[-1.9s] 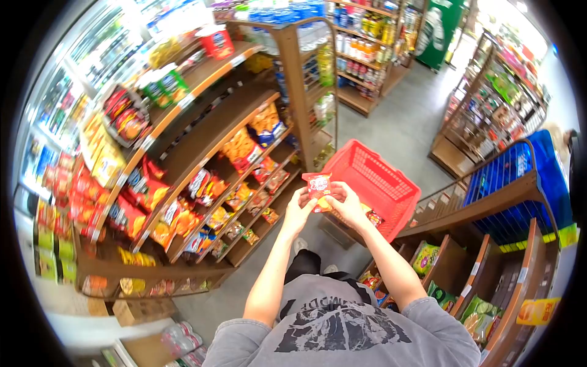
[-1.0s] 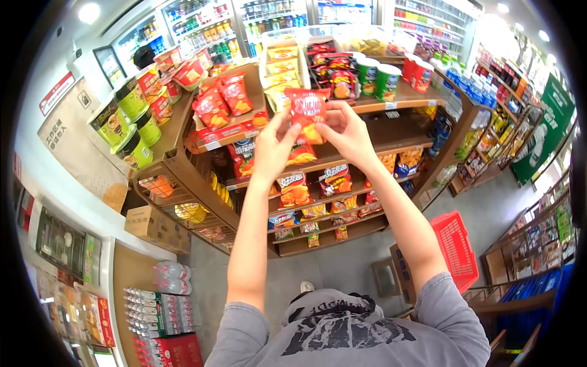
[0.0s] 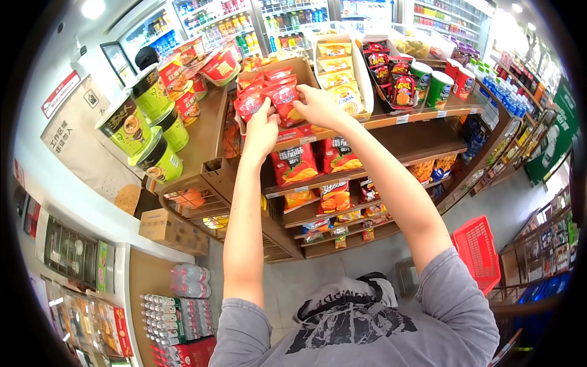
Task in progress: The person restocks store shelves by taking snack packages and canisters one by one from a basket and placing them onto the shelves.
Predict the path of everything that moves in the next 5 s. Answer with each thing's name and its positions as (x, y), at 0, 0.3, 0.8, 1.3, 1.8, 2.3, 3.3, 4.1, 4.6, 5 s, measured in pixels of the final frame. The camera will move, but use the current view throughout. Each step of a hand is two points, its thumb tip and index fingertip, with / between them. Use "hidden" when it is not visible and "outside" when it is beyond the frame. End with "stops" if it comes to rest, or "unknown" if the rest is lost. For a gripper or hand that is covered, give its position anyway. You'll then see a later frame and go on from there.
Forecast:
small red snack bag: hidden hidden hidden hidden (456, 248) (456, 248) (457, 251) (486, 243) (472, 235) (436, 203)
left hand: (273, 116)/(268, 97) (274, 113)/(268, 99) (374, 129)/(376, 114) (488, 196)/(491, 189) (488, 231)/(489, 227) (476, 229)/(469, 233) (467, 237)/(458, 248) (487, 229)/(479, 238) (469, 227)/(465, 232) (429, 202)/(426, 201)
right hand: (294, 102)/(297, 90) (307, 101)/(308, 86) (403, 127)/(395, 117) (506, 214)/(503, 206) (504, 249)/(503, 245) (490, 259)/(479, 257) (463, 254)/(451, 258) (496, 248)/(487, 248) (486, 236)/(476, 235) (458, 203)/(444, 200)

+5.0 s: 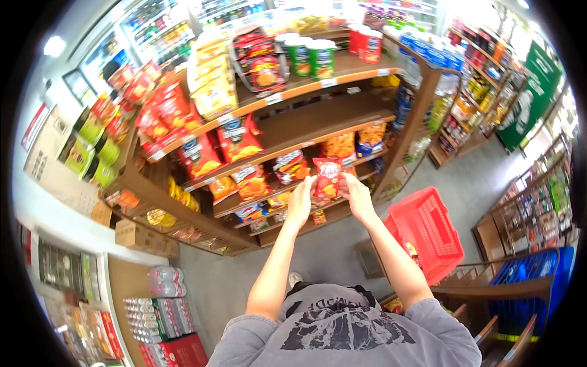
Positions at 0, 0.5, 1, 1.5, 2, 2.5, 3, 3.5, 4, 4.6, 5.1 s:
small red snack bag: (327, 178) (186, 117) (142, 119) (153, 129) stops
yellow Enaak snack packet: (409, 250) (409, 250) (409, 250) (409, 250) (409, 250) (409, 250) (409, 250) (409, 250) (409, 250) (412, 247) (427, 239)
left hand: (306, 178)/(315, 178) (155, 129)/(174, 121) (112, 127)/(129, 119) (127, 131)/(140, 130) (144, 143)/(149, 133) (291, 151)/(296, 143) (409, 218)/(411, 211) (431, 226)/(430, 231) (418, 233)/(411, 238) (416, 234)/(407, 242) (428, 226)/(420, 235)
right hand: (350, 175)/(339, 174) (195, 118)/(196, 109) (146, 120)/(146, 108) (156, 130)/(160, 123) (170, 143)/(169, 132) (323, 171)/(323, 159) (453, 235)/(447, 229) (452, 255)/(445, 252) (429, 251)/(420, 255) (421, 250)/(412, 251) (436, 243)/(427, 244)

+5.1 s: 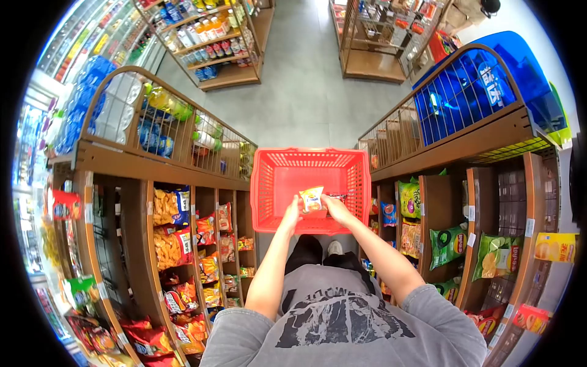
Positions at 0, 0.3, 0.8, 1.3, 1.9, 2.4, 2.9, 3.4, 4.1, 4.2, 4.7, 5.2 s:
yellow Enaak snack packet: (312, 199) (312, 201) (270, 244) (189, 302) outside outside stops
left hand: (296, 195)/(303, 200) (293, 205)/(300, 201) (254, 266)/(253, 246) (184, 336)/(175, 310) outside outside outside (151, 349)/(150, 336) (253, 234)/(263, 221) (270, 223)/(280, 213) (314, 195)/(318, 200) (320, 191)/(322, 200)
right hand: (323, 194)/(318, 199) (328, 197)/(322, 200) (289, 243)/(280, 236) (200, 311)/(192, 296) outside outside outside (152, 345)/(149, 340) (319, 195)/(310, 193) (334, 188)/(325, 186) (348, 187)/(345, 192) (347, 191)/(343, 199)

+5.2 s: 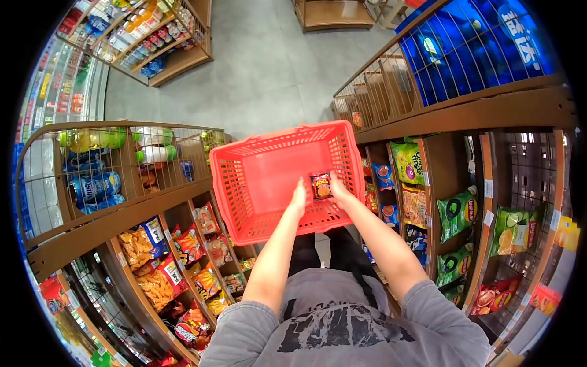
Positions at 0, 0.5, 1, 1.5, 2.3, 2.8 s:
black and red snack packet: (321, 185) (311, 185) (280, 221) (209, 333) hidden hidden
left hand: (301, 177)/(305, 184) (288, 180)/(298, 182) (252, 242)/(263, 217) (200, 353)/(192, 324) unknown
right hand: (333, 171)/(330, 179) (324, 172)/(318, 178) (299, 198)/(289, 195) (213, 318)/(202, 298) unknown

